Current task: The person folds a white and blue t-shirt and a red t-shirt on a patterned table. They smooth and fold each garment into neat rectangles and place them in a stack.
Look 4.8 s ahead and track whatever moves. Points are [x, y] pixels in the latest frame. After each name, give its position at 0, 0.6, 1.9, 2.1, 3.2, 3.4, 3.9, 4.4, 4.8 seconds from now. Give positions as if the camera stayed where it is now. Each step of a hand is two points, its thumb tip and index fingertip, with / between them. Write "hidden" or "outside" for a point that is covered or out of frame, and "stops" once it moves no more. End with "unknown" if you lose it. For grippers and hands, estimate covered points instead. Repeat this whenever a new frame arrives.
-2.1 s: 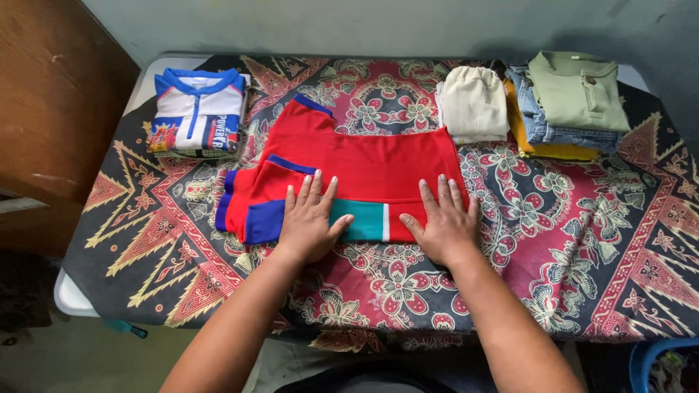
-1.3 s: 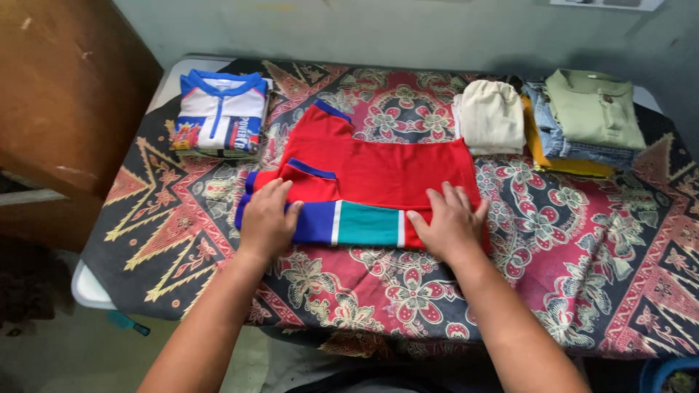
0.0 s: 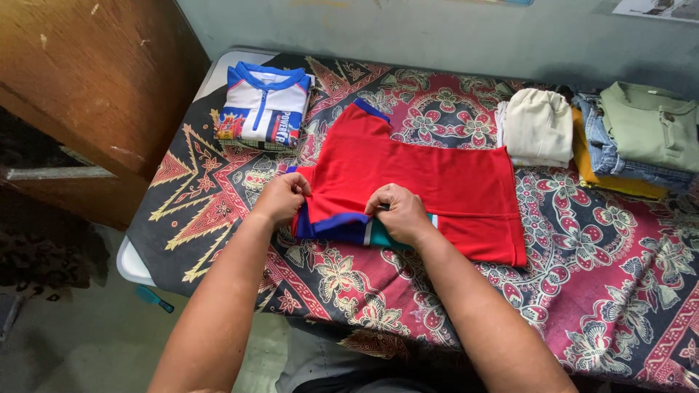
red t-shirt with teal and blue panels: [399, 194] [405, 190] [402, 194] [402, 194] [410, 199] [409, 200] [406, 202] [405, 211] [405, 212]
left hand: [297, 201]/[311, 196] [318, 195]/[327, 179] [367, 199]/[351, 178] [365, 177]/[345, 165] [342, 134]/[332, 127] [340, 132]/[332, 126] [332, 145]/[329, 139] [319, 194]/[317, 184] [330, 175]/[315, 174]
right hand: [375, 212]/[364, 212] [388, 210]/[376, 201] [467, 209]/[479, 191] [480, 187]/[488, 180] [496, 161]/[502, 154] [498, 165]/[499, 159] [519, 188]/[517, 177] [529, 214]/[518, 208] [505, 195]/[501, 189]

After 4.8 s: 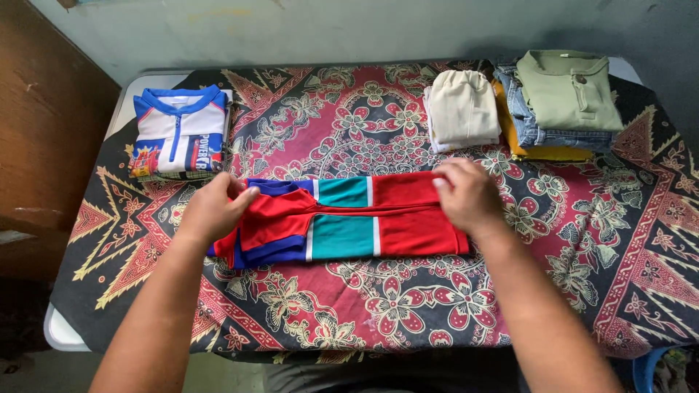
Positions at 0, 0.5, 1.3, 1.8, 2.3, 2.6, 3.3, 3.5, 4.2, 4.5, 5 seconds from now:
left hand: [259, 194]/[244, 194] [285, 204]/[288, 188] [345, 204]/[342, 175] [347, 218]/[335, 178] [265, 184]/[241, 179] [250, 172]/[242, 173] [319, 215]/[312, 183] [320, 216]/[311, 184] [309, 203]/[306, 180] [290, 214]/[281, 187] [237, 219]/[256, 210]
right hand: [441, 181]/[436, 176] [398, 197]/[407, 170] [343, 210]/[346, 174] [384, 208]/[400, 174] [454, 178]/[458, 163] [449, 189]/[452, 167] [398, 196]/[414, 168] [396, 196]/[414, 169] [353, 195]/[365, 165] [339, 212]/[349, 180] [315, 219]/[303, 201]

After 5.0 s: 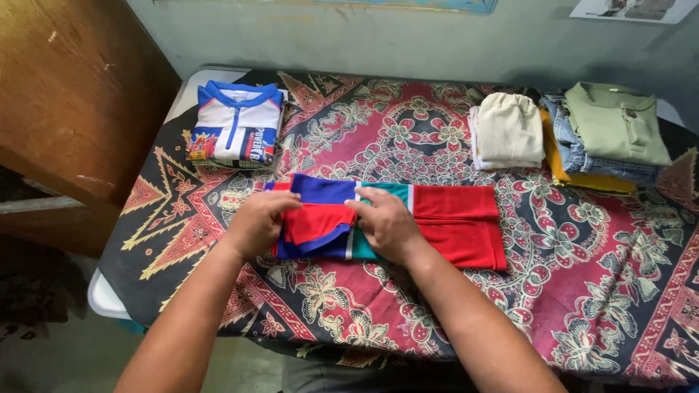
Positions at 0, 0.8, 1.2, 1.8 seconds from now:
left hand: [281, 214]/[301, 207] [300, 228]/[298, 223] [299, 209]/[290, 215] [337, 225]/[327, 188]
right hand: [357, 223]/[348, 203] [347, 215]/[348, 213] [349, 203]/[355, 208] [330, 224]/[338, 191]

